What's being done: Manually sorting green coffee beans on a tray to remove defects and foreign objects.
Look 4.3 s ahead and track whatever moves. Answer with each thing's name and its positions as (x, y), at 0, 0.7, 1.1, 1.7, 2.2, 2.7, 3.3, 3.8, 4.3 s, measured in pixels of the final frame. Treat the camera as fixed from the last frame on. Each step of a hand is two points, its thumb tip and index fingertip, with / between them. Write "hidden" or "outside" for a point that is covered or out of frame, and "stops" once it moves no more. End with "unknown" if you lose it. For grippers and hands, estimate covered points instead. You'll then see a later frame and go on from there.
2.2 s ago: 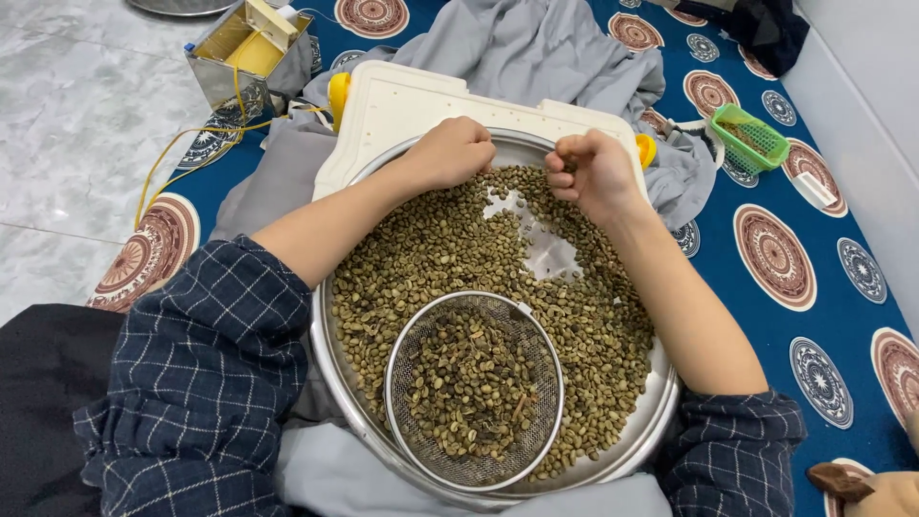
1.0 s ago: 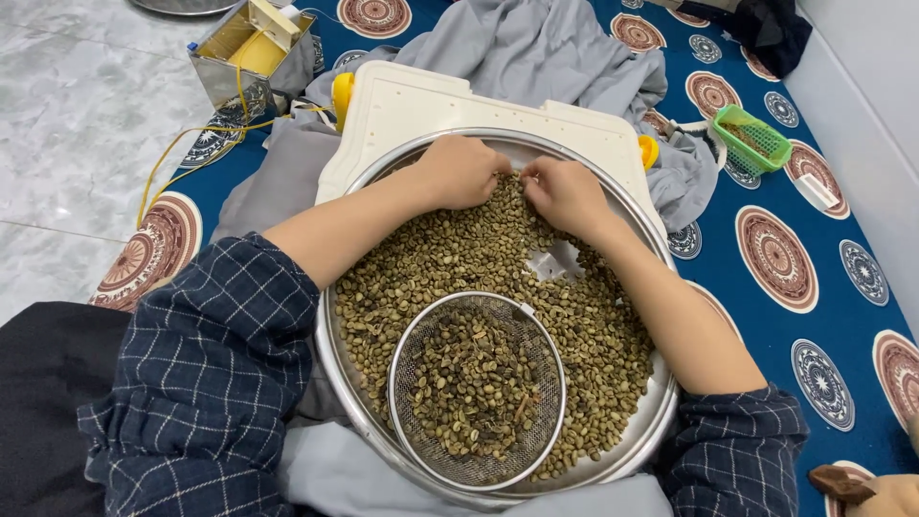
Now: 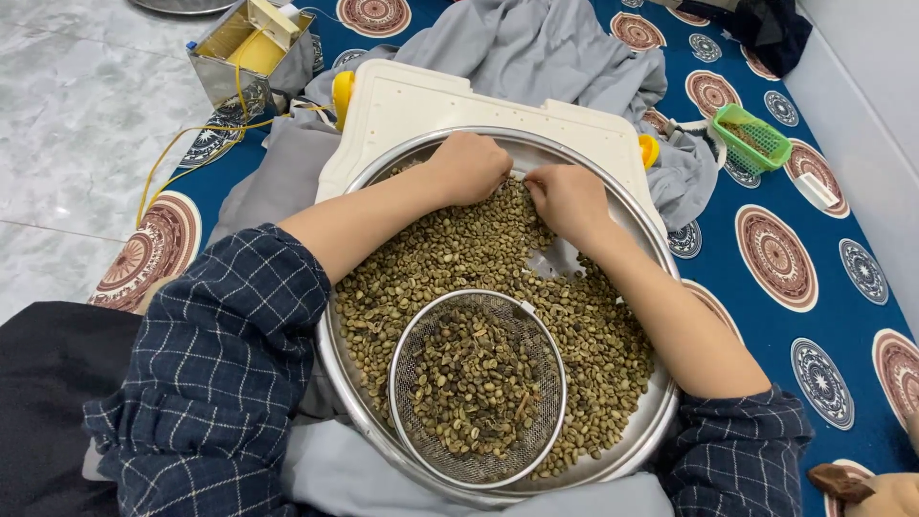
left hand: (498, 173)/(496, 174) (506, 138)/(501, 146) (489, 147)/(483, 144) (491, 174)/(487, 176) (487, 139)/(486, 143) (489, 181)/(498, 182) (499, 176)/(491, 172) (489, 143)/(491, 149) (534, 211)/(505, 208)
right hand: (535, 186)/(529, 182) (567, 147)/(563, 151) (546, 168)/(531, 165) (521, 182)/(505, 174) (518, 183)/(521, 177) (555, 160)/(542, 167) (511, 195)/(515, 191) (566, 160)/(552, 159) (563, 164)/(570, 170)

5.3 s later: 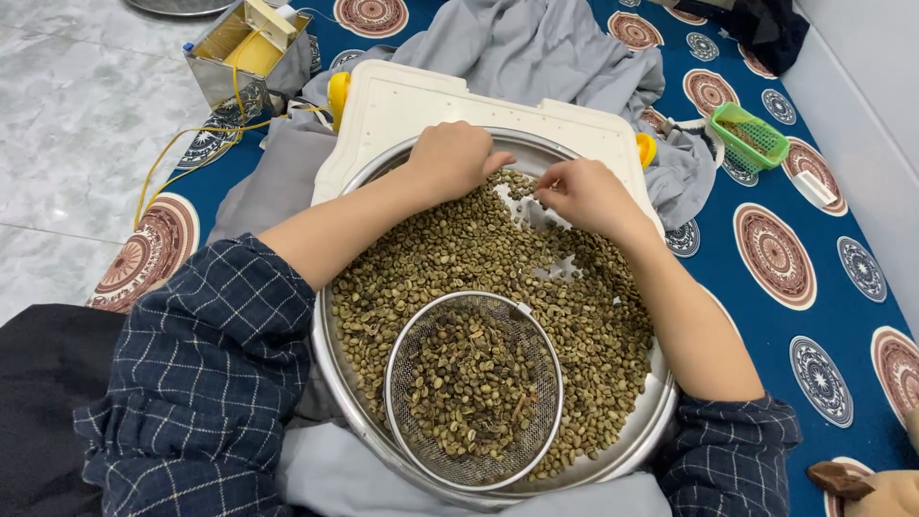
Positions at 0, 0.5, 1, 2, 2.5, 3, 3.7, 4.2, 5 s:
left hand: (506, 151)/(471, 170) (517, 153)/(496, 173) (504, 188)/(503, 189) (501, 183)/(493, 188) (493, 163)/(487, 163) (502, 150)/(502, 161) (516, 161)/(516, 157) (505, 180)/(502, 178) (493, 138)/(491, 143)
right hand: (545, 194)/(541, 192) (528, 196)/(527, 193) (536, 186)/(530, 190) (549, 194)/(542, 192) (548, 210)/(546, 205) (563, 152)/(558, 158) (564, 145)/(548, 144) (559, 173)/(555, 169) (541, 198)/(536, 194)

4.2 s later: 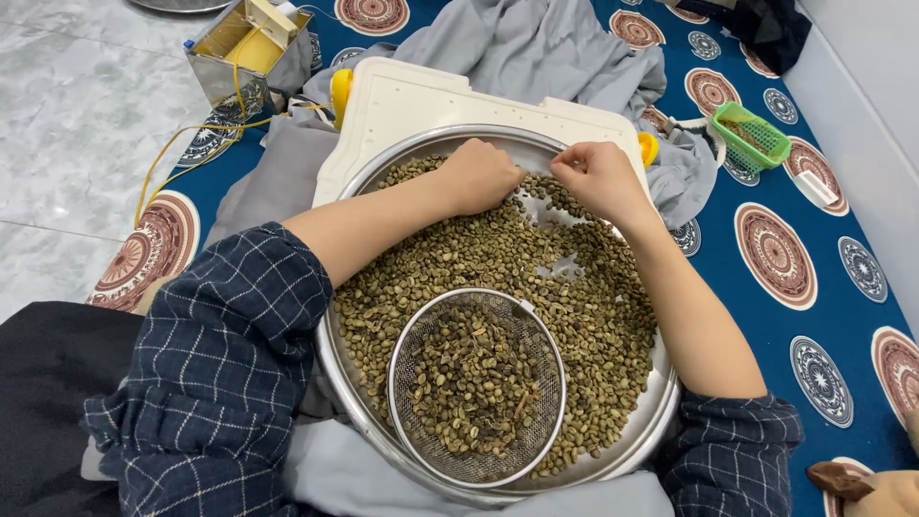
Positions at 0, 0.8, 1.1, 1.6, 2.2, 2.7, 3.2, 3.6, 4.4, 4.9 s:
left hand: (506, 179)/(504, 177) (495, 136)/(493, 141) (500, 157)/(496, 157) (509, 188)/(517, 189) (510, 183)/(502, 188) (502, 172)/(494, 175) (503, 193)/(506, 195) (505, 192)/(505, 192) (506, 189)/(507, 185) (507, 192)/(511, 188)
right hand: (561, 171)/(557, 167) (542, 197)/(537, 192) (545, 177)/(541, 174) (547, 152)/(564, 190) (529, 200)/(527, 196) (541, 179)/(535, 180) (532, 201)/(529, 197) (526, 197)/(528, 198) (559, 189)/(547, 181) (548, 197)/(539, 194)

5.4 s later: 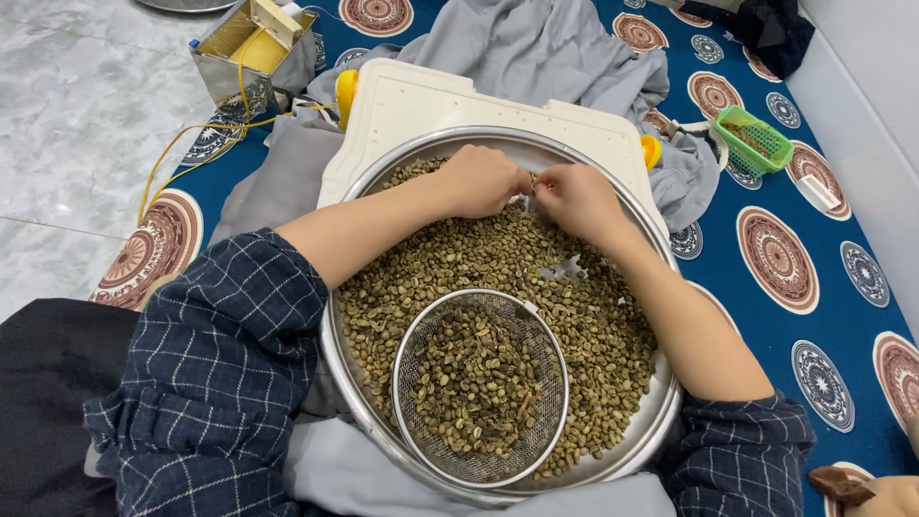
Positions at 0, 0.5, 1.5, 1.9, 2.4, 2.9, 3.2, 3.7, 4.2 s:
left hand: (515, 189)/(520, 193) (505, 187)/(500, 191) (504, 140)/(501, 145) (492, 146)/(496, 149) (505, 166)/(510, 186) (500, 151)/(505, 170) (503, 153)/(507, 172) (512, 160)/(517, 179) (514, 164)/(517, 182)
right hand: (539, 193)/(540, 189) (616, 141)/(605, 140) (597, 185)/(600, 200) (558, 166)/(544, 182) (537, 202)/(533, 198) (554, 177)/(545, 180) (507, 305)/(482, 330) (492, 349)/(431, 347) (516, 345)/(431, 343)

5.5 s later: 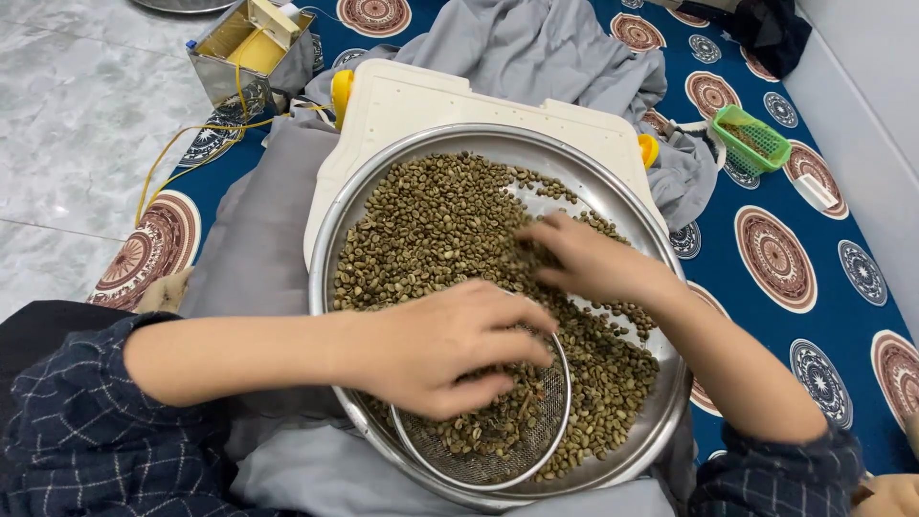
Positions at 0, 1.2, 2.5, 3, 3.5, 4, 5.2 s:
left hand: (498, 383)/(539, 363) (500, 177)/(499, 175) (503, 166)/(507, 164) (500, 151)/(505, 152) (486, 184)/(500, 194) (492, 207)/(495, 206) (504, 174)/(498, 185)
right hand: (544, 277)/(520, 235) (560, 191)/(554, 169) (534, 205)/(528, 203) (555, 163)/(547, 160) (542, 184)/(533, 184) (527, 213)/(517, 206) (544, 174)/(538, 179)

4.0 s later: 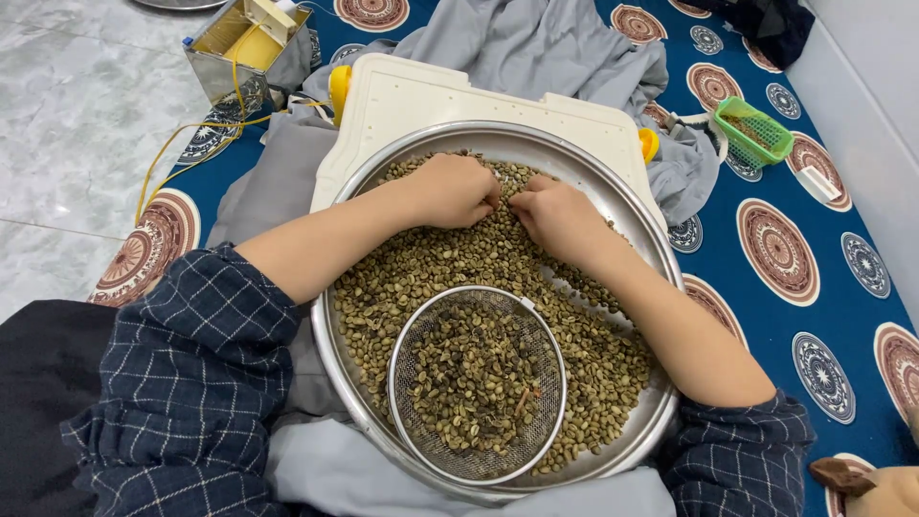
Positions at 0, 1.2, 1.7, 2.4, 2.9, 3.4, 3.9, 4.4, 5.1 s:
left hand: (488, 206)/(491, 205) (499, 173)/(493, 184) (497, 169)/(485, 169) (479, 168)/(478, 172) (489, 165)/(486, 185) (505, 214)/(514, 198) (486, 174)/(483, 170) (484, 169)/(481, 165) (488, 205)/(486, 205)
right hand: (523, 211)/(513, 205) (540, 172)/(534, 178) (541, 177)/(524, 178) (531, 217)/(525, 209) (535, 189)/(531, 195) (532, 220)/(526, 229) (547, 191)/(543, 189) (557, 168)/(546, 173) (520, 212)/(511, 206)

